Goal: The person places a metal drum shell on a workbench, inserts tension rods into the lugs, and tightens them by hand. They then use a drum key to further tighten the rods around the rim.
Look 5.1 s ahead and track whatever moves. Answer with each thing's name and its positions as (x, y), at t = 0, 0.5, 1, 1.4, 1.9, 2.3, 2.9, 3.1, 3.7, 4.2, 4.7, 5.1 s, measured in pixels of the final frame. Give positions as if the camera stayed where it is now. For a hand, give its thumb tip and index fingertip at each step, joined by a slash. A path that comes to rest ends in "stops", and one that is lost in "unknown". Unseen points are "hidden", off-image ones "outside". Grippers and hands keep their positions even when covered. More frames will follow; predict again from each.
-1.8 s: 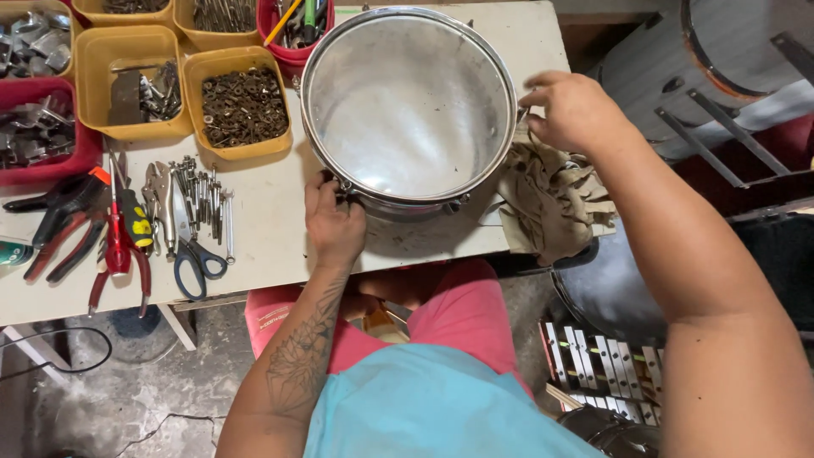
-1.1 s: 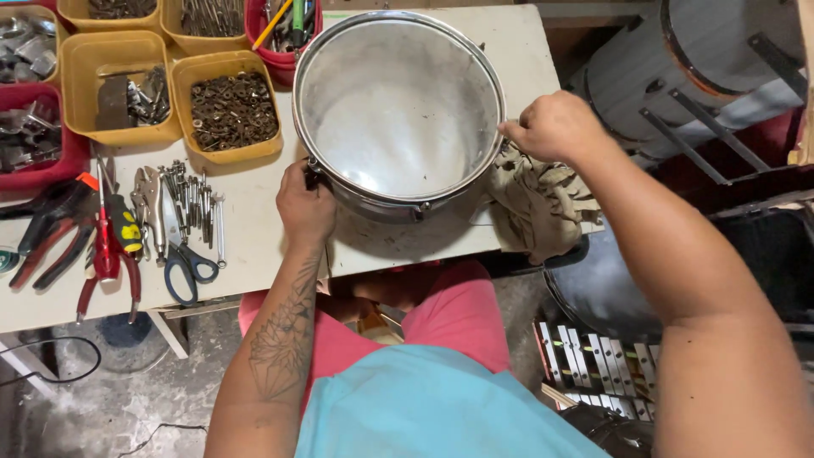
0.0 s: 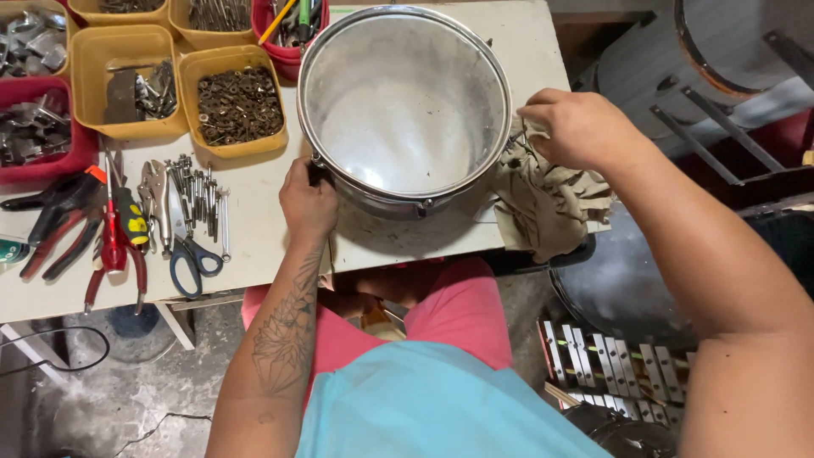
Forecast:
metal drum with chrome rim: (404, 108) (404, 110) (403, 108) (404, 109) (407, 111) (406, 112) (412, 122) (416, 130) (417, 123) (416, 122) (417, 124) (414, 116)
small metal drum key: (521, 125) (515, 122) (512, 123) (521, 128) (522, 125) (517, 135) (520, 152) (509, 176) (537, 96) (519, 97) (524, 98) (538, 116)
left hand: (319, 180)/(318, 160) (322, 183)/(319, 163) (320, 182)/(316, 161) (321, 184)/(319, 163) (320, 183)/(317, 163) (320, 184)/(317, 162) (319, 167)/(318, 155) (320, 160)/(317, 153) (310, 143)/(312, 130) (303, 149)/(300, 125) (383, 234)/(361, 231) (345, 214)/(340, 209)
right hand: (533, 140)/(527, 117) (517, 118)/(533, 150) (510, 130)/(535, 140) (533, 143)/(519, 118) (522, 115)/(538, 134) (520, 146)/(534, 131) (514, 156)/(526, 151) (504, 181)/(505, 170) (544, 100)/(535, 80) (536, 97)/(517, 98) (521, 84)/(551, 93) (542, 120)/(538, 105)

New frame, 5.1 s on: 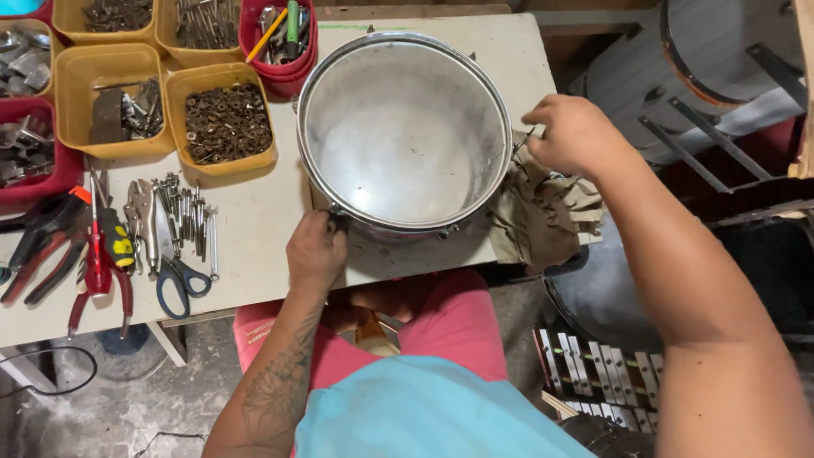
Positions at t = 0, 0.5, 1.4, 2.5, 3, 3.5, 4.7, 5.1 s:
small metal drum key: (528, 134) (533, 135) (514, 168) (503, 169) (524, 138) (526, 127) (506, 170) (496, 183)
left hand: (336, 233)/(331, 229) (326, 225)/(322, 216) (303, 207)/(299, 195) (302, 207)/(298, 193) (365, 213)/(307, 195) (335, 195)/(302, 154) (298, 156)/(290, 112) (292, 124)/(291, 94)
right hand: (532, 139)/(528, 123) (533, 137)/(524, 123) (511, 183)/(525, 167) (503, 158)/(522, 193) (518, 143)/(521, 134) (529, 128)/(523, 116) (535, 155)/(509, 163) (530, 178)/(487, 179)

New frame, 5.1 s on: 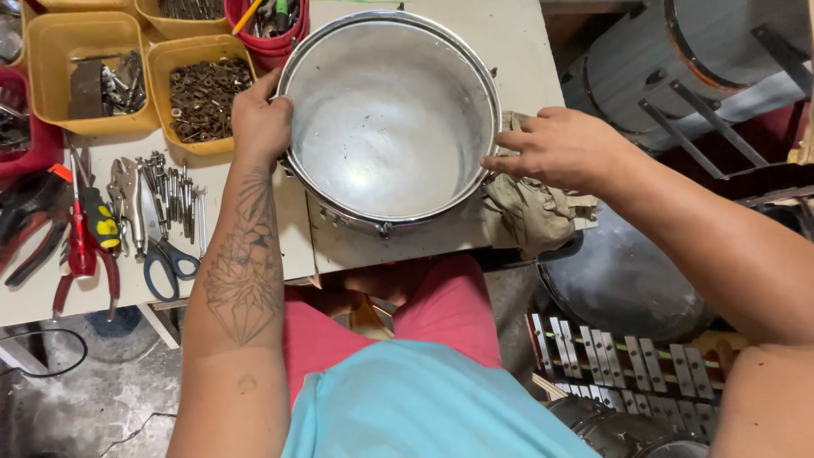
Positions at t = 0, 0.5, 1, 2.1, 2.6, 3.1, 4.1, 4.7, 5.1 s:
left hand: (282, 100)/(281, 68) (282, 94)/(284, 64) (283, 97)/(282, 68) (282, 100)/(277, 74) (283, 97)/(277, 70) (283, 99)/(276, 73) (280, 101)/(274, 74) (282, 101)/(277, 74) (238, 151)/(228, 146)
right hand: (529, 160)/(485, 161) (480, 155)/(519, 182) (524, 179)/(490, 163) (516, 183)/(489, 155) (483, 147)/(525, 179) (514, 188)/(489, 159) (529, 173)/(489, 161) (480, 157)/(513, 176) (492, 160)/(497, 148)

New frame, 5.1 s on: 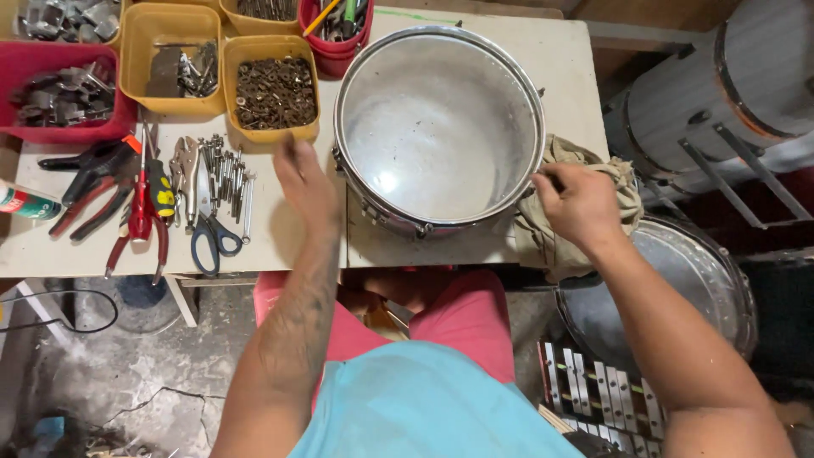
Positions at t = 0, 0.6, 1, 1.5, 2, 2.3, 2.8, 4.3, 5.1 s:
small metal drum key: (542, 179) (582, 138) (573, 160) (558, 164) (561, 146) (565, 153) (563, 148) (562, 146) (559, 166)
left hand: (302, 142)/(290, 136) (371, 179)/(335, 139) (360, 148)/(341, 114) (352, 125)/(340, 97) stops
right hand: (533, 178)/(540, 167) (587, 140)/(582, 125) (577, 162)/(569, 151) (572, 171)/(557, 154) (554, 152)/(563, 174) (579, 169)/(568, 149) (556, 153)/(565, 181) (558, 152)/(580, 173) (551, 177)/(578, 171)

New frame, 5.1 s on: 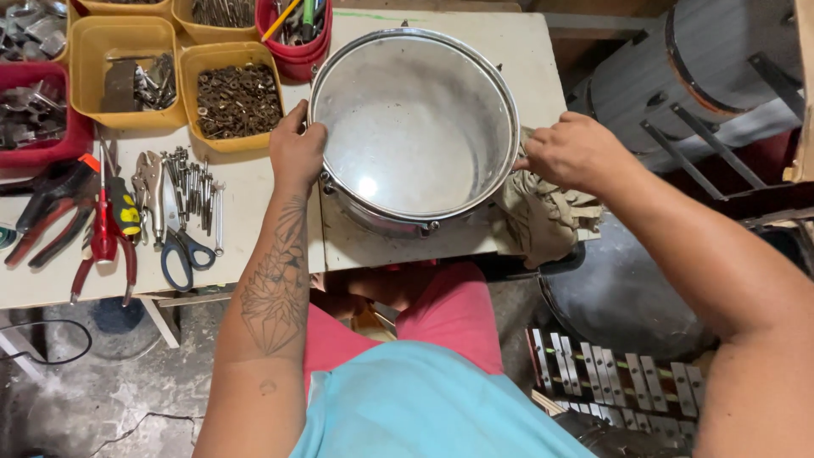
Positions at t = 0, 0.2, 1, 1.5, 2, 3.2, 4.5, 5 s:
small metal drum key: (523, 151) (521, 146) (541, 115) (532, 127) (526, 131) (531, 139) (527, 149) (533, 134)
left hand: (316, 127)/(303, 102) (318, 127)/(304, 102) (360, 182)/(310, 149) (324, 163)/(299, 121) (321, 165)/(297, 124) (320, 138)/(309, 105) stops
right hand: (516, 162)/(541, 154) (520, 136)/(535, 171) (546, 118)/(540, 103) (539, 130)/(531, 121) (541, 129)/(523, 127) (529, 138)/(532, 129) (526, 181)/(521, 142) (527, 129)/(528, 128)

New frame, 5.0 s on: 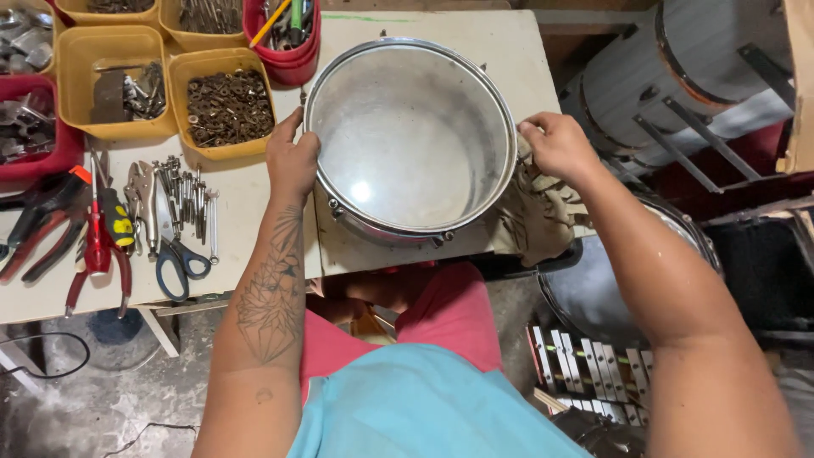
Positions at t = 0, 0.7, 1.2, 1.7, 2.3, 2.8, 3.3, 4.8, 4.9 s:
metal drum with chrome rim: (411, 140) (411, 141) (410, 139) (411, 139) (410, 140) (410, 140) (410, 141) (387, 140) (387, 141)
small metal drum key: (524, 131) (522, 133) (523, 132) (526, 133) (532, 136) (525, 152) (529, 150) (499, 133) (497, 131)
left hand: (310, 139)/(301, 109) (310, 140)/(301, 109) (311, 138)/(300, 108) (312, 138)/(302, 108) (311, 137)/(301, 108) (309, 138)/(300, 109) (315, 138)/(284, 125) (291, 133)/(292, 97) (292, 132)/(292, 96)
right hand: (518, 126)/(519, 126) (520, 136)/(534, 162) (517, 157)/(544, 152) (542, 166)/(531, 136) (536, 138)/(551, 162) (530, 161)/(534, 142) (524, 150)/(539, 162) (504, 138)/(490, 131) (501, 140)/(494, 129)

